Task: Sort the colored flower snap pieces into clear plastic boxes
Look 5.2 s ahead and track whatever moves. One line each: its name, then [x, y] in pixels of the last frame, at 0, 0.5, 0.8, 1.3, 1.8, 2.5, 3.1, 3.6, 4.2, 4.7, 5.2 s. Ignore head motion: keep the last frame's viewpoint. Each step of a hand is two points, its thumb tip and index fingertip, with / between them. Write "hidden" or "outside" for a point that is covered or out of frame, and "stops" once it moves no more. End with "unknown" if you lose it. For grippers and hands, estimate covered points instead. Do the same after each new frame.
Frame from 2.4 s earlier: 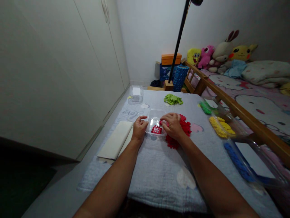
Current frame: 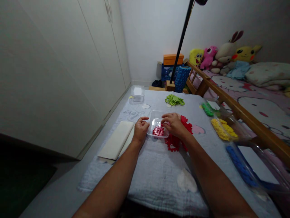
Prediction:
small red snap piece: hidden hidden hidden [173, 125] [169, 122] [163, 118] [161, 121] stops
red square frame snap piece: hidden hidden hidden hidden hidden hidden [179, 124] [175, 115] [177, 134] hidden hidden
red flower snap piece: hidden hidden hidden hidden hidden hidden hidden hidden hidden [171, 126] [160, 118]
right hand: [164, 123]/[161, 125] [171, 131]/[171, 125] [171, 132]/[169, 123] [171, 131]/[170, 127] unknown

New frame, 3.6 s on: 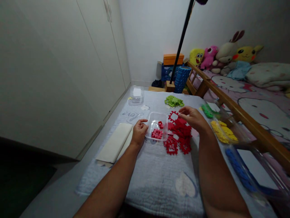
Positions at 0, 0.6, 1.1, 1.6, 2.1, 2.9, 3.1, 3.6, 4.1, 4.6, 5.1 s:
red square frame snap piece: [174, 117] [176, 137] hidden hidden hidden hidden hidden hidden hidden hidden hidden
red flower snap piece: hidden hidden [170, 128] [159, 121] [154, 126] stops
red flower snap piece: hidden hidden hidden hidden hidden [177, 128] [168, 123] [158, 122] [156, 124] stops
red flower snap piece: hidden hidden hidden hidden hidden hidden hidden hidden [176, 124] [175, 118] [156, 123]
right hand: [177, 116]/[177, 116] [171, 125]/[168, 127] [173, 134]/[172, 135] [161, 122]/[159, 121] [174, 117]/[172, 117] [177, 126]/[177, 127] [171, 123]/[169, 125] [158, 120]/[159, 119] [177, 124]/[175, 124] [173, 120]/[171, 120] [161, 120]/[157, 117]

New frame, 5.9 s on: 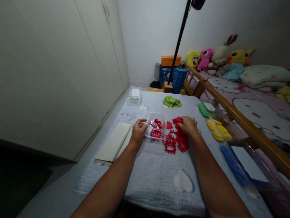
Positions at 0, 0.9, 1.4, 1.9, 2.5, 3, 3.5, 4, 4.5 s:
red toothed snap piece: [179, 121] [159, 120] [155, 122] stops
red square snap piece: hidden hidden hidden [179, 120] [177, 122] [177, 121] [154, 127] [152, 132] [153, 132]
right hand: [179, 122]/[179, 120] [161, 121]/[162, 121] [166, 118]/[166, 117] [181, 123]/[180, 119] [175, 124]/[174, 121] [179, 121]/[176, 117] [157, 127]/[154, 126] [157, 132]/[152, 131] [175, 123]/[171, 121]

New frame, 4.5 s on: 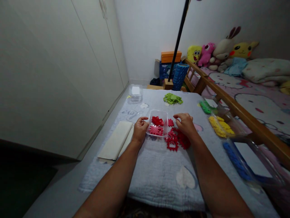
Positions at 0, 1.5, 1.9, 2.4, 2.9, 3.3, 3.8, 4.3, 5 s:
red square snap piece: hidden hidden [173, 129] [174, 129] [180, 122] [159, 118] [159, 120] [159, 120] hidden
red toothed frame snap piece: hidden hidden hidden hidden hidden hidden hidden [177, 125] [155, 120]
right hand: [176, 120]/[172, 118] [173, 129]/[171, 124] [172, 132]/[170, 126] [172, 129]/[173, 127] [177, 118]/[180, 117] [162, 114]/[162, 114] [174, 122]/[173, 120] [175, 126]/[174, 121] [155, 122]/[154, 118]

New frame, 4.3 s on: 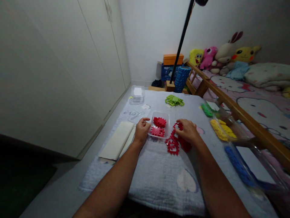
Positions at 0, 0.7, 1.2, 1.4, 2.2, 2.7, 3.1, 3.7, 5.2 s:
red toothed frame snap piece: [178, 127] [157, 121] [159, 121] [159, 121] [159, 121] hidden hidden hidden hidden
red toothed snap piece: hidden hidden hidden [188, 128] [189, 123] [158, 122] [156, 123] [158, 122] [161, 122]
red square snap piece: hidden hidden hidden [182, 127] [182, 127] [182, 127] [182, 127] [182, 127] [177, 125]
right hand: [176, 128]/[175, 123] [157, 123]/[155, 119] [176, 122]/[174, 119] [187, 124]/[185, 121] [186, 125]/[184, 120] [161, 121]/[157, 118] [157, 125]/[155, 121] [158, 123]/[156, 119] [178, 128]/[176, 126]

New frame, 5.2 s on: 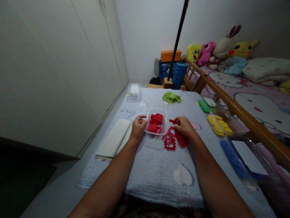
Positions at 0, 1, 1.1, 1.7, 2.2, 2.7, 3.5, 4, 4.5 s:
red square snap piece: [174, 122] [172, 121] [173, 118] [153, 120] [154, 120] [154, 120] hidden hidden hidden
red square snap piece: hidden hidden hidden hidden [181, 128] [181, 127] [153, 119] stops
small red snap piece: hidden hidden hidden hidden hidden hidden hidden [179, 124] [168, 118]
right hand: [175, 125]/[174, 122] [176, 123]/[173, 122] [176, 121]/[174, 120] [155, 116]/[151, 118] [173, 113]/[169, 111] [182, 126]/[179, 127] [156, 114]/[155, 115] [176, 122]/[175, 121] [169, 120]/[167, 118]

